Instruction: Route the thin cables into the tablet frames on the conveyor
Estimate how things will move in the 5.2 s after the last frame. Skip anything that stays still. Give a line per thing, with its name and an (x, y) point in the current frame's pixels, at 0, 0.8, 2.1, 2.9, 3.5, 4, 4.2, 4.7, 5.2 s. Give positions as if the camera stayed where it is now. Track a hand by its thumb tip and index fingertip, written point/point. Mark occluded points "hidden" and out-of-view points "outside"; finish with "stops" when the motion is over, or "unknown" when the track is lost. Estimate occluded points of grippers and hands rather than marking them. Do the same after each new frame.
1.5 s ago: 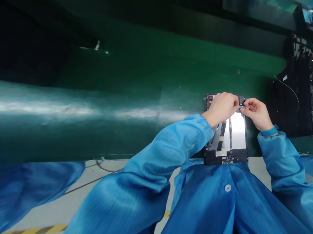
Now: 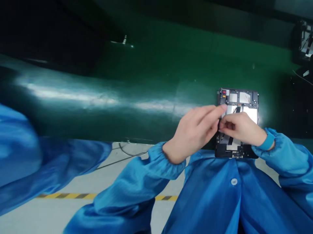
black tablet frame with silver panels: (238, 123) (238, 123) (238, 123) (236, 125) (195, 111) (123, 91) stops
black tablet frame with silver panels: (306, 42) (306, 42) (306, 42) (306, 42) (306, 42) (267, 28) (269, 27) (245, 50) (234, 121)
left hand: (215, 122)/(220, 110) (218, 127)/(215, 116) (216, 119)/(212, 111) (223, 102)/(214, 99) (188, 93)/(183, 81) unknown
right hand: (222, 129)/(221, 132) (220, 114)/(217, 119) (221, 107)/(218, 109) (234, 97)/(231, 94) (233, 95)/(242, 81) (278, 51)/(276, 53) (284, 43)/(280, 47) (255, 73)/(258, 70) (253, 127)/(253, 120)

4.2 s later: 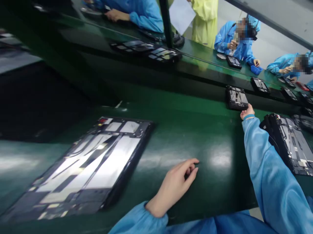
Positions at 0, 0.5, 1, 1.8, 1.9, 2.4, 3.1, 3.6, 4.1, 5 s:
black tablet frame with silver panels: (237, 98) (226, 116) (224, 173) stops
left hand: (196, 168)/(199, 164) (196, 158)/(196, 155) (204, 163)/(202, 160) (185, 166)/(184, 162) (189, 162)/(186, 153) (204, 158)/(201, 154) (202, 155)/(202, 154) (203, 150)/(204, 155) (213, 155)/(210, 156) (220, 158)/(218, 150)
right hand: (248, 104)/(246, 106) (234, 125)/(236, 123) (241, 175)/(240, 166) (229, 146)/(225, 146) (227, 143)/(225, 146) (220, 147)/(217, 146) (222, 154)/(217, 154) (223, 153)/(218, 152) (228, 146)/(222, 146) (234, 149)/(234, 146)

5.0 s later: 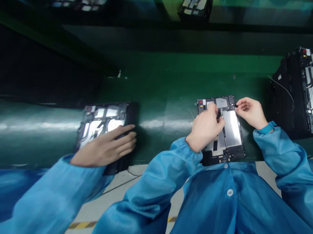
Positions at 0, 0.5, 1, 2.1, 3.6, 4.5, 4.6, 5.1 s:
left hand: (219, 118)/(218, 111) (228, 108)/(228, 110) (233, 107)/(234, 107) (205, 104)/(210, 100) (204, 138)/(199, 125) (202, 130)/(198, 120) (202, 128)/(198, 119) (201, 126)/(197, 116)
right hand: (236, 109)/(236, 106) (236, 108)/(238, 106) (233, 104)/(240, 101) (233, 103)/(237, 99) (205, 123)/(203, 129) (205, 116)/(201, 119) (204, 116)/(201, 119) (204, 112)/(200, 115)

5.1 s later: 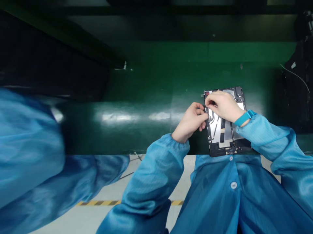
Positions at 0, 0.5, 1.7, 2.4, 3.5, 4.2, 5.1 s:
black tablet frame with silver panels: (227, 122) (227, 122) (134, 94) stops
black tablet frame with silver panels: hidden (308, 25) (308, 25) (299, 29) (229, 97) (234, 123) (233, 122)
left hand: (207, 118)/(203, 108) (210, 105)/(202, 100) (129, 79)/(119, 70) (271, 61)/(277, 53) (203, 116)/(215, 104) (220, 122)/(220, 122) (208, 122)/(204, 125)
right hand: (210, 104)/(206, 107) (213, 100)/(208, 100) (232, 103)/(230, 96) (221, 109)/(220, 106) (255, 84)/(247, 87) (227, 83)/(231, 86) (234, 98)/(231, 98)

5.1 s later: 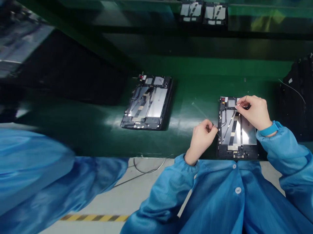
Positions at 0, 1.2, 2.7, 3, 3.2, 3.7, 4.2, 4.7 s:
left hand: (213, 128)/(210, 131) (220, 113)/(218, 110) (220, 107)/(220, 112) (221, 107)/(220, 111) (222, 105)/(220, 109) (229, 119)/(230, 116) (235, 113)/(236, 113) (245, 108)/(245, 110)
right hand: (237, 107)/(235, 106) (237, 112)/(236, 108) (239, 115)/(239, 112) (239, 115)/(239, 113) (247, 104)/(248, 103) (249, 113)/(249, 111) (252, 109)/(256, 108) (253, 109)/(260, 109)

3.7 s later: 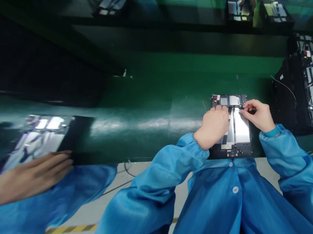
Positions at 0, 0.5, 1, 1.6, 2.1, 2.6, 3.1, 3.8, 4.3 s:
left hand: (222, 118)/(223, 114) (228, 112)/(229, 111) (239, 106)/(239, 108) (245, 106)/(245, 107) (239, 103)/(239, 105) (239, 103)/(239, 105) (239, 103)/(239, 106) (228, 96)/(231, 91) (205, 124)/(208, 126)
right hand: (242, 111)/(243, 109) (245, 107)/(250, 106) (246, 107)/(254, 107) (246, 102)/(255, 103) (244, 106)/(248, 101) (243, 106)/(249, 102) (243, 106)/(249, 102) (247, 102)/(253, 98) (212, 133)/(212, 130)

